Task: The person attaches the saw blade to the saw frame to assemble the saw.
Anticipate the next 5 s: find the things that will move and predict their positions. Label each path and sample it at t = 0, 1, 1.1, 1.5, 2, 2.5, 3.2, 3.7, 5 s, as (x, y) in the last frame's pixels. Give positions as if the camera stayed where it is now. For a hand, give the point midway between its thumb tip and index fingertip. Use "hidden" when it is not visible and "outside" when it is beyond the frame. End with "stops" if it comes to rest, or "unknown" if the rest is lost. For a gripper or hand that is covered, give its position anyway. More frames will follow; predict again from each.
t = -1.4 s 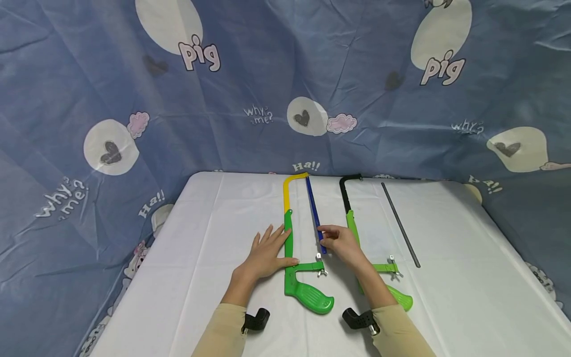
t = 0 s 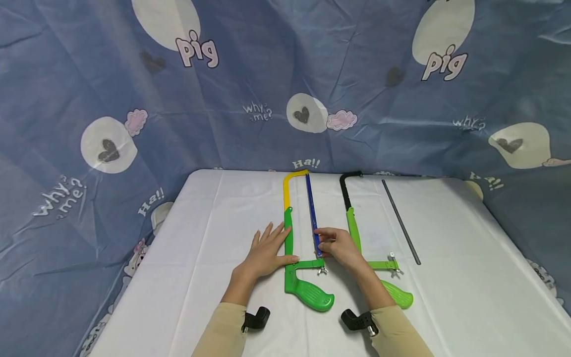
right hand: (310, 238) (312, 246) (313, 249) (314, 266) (315, 272) (312, 272) (316, 271) (319, 267) (321, 268)

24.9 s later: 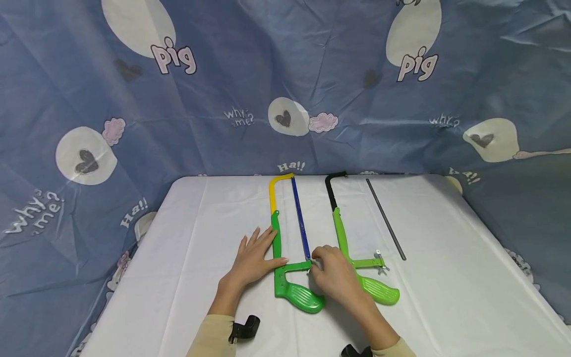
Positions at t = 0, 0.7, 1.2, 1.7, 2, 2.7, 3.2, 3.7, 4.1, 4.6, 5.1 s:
left hand: (276, 244) (280, 240) (294, 242) (308, 242) unknown
right hand: (306, 262) (310, 248) (326, 244) (344, 236) (359, 232) (384, 234) (395, 236) (398, 241) (396, 245) (396, 253) (396, 254)

